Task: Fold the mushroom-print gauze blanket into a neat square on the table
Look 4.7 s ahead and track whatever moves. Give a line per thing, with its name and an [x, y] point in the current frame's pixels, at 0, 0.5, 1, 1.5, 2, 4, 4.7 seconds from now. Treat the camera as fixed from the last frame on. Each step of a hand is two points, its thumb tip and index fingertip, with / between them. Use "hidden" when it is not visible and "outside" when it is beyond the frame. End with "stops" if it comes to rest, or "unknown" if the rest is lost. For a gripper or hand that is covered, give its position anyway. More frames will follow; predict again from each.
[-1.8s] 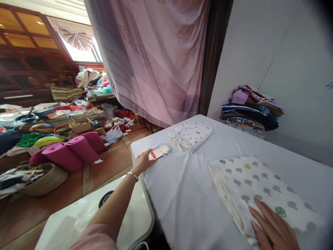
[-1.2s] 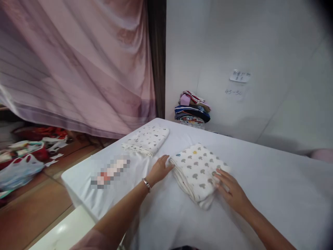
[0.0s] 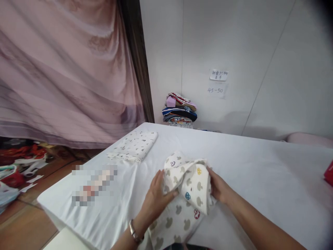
mushroom-print gauze blanket: [185, 194] [202, 140] [210, 154] [207, 152] [205, 193] [202, 180] [196, 184]
left hand: [173, 193]/[164, 172] [148, 143]/[149, 143] [183, 169]/[185, 164] [177, 159]/[181, 158] [160, 184]/[164, 171] [191, 216]/[193, 218] [147, 197]/[155, 195]
right hand: [205, 168]/[198, 172] [259, 135]/[256, 131] [239, 163]/[237, 160] [242, 172]/[237, 169] [253, 211]/[239, 192] unknown

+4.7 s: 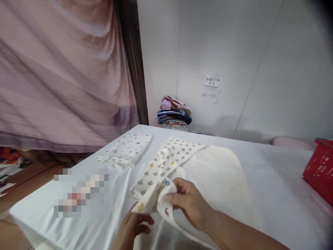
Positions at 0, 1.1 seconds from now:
mushroom-print gauze blanket: [193, 186] [175, 181]
right hand: [167, 201]/[169, 196] [232, 161]/[236, 159]

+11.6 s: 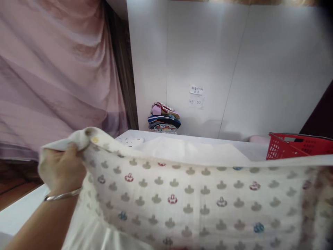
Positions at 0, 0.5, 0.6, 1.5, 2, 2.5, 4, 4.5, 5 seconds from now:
mushroom-print gauze blanket: hidden [187, 175] [185, 167] [187, 171] [173, 177] [175, 180] [168, 176] [168, 180] [170, 178]

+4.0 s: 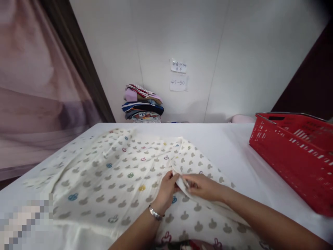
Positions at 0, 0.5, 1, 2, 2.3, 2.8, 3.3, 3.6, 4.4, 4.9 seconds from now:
mushroom-print gauze blanket: [146, 184] [147, 187] [148, 186] [146, 186] [147, 187] [162, 188] [161, 185] [163, 184] [162, 177] [156, 186]
left hand: [181, 173]/[181, 173] [181, 175]/[180, 174] [179, 174]/[180, 173] [181, 176]/[183, 168] [195, 172]/[196, 161] [179, 153]/[183, 146] [175, 147]/[177, 147] [178, 144]/[179, 145] [179, 159]/[181, 157] [173, 158]/[177, 157]
right hand: [189, 193]/[181, 182] [177, 175]/[175, 170] [182, 178]/[179, 173] [183, 187]/[179, 174] [210, 164]/[204, 163] [243, 142]/[236, 138] [255, 143]/[249, 139] [261, 150]/[255, 147] [266, 146]/[260, 144] [266, 149]/[261, 147]

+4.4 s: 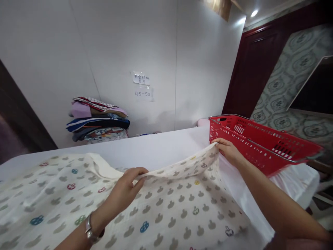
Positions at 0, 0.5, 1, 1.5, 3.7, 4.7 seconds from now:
mushroom-print gauze blanket: [125, 207] [118, 223] [122, 231] [116, 230] [146, 216] [150, 235]
left hand: [144, 178]/[148, 175] [139, 178]/[145, 175] [157, 177]/[162, 176] [163, 200]/[165, 191] [54, 199]/[61, 199] [44, 231]/[60, 226]
right hand: [216, 145]/[212, 144] [216, 147]/[213, 146] [205, 151]/[199, 150] [170, 200]/[178, 206] [182, 152]/[187, 157] [190, 166]/[191, 168]

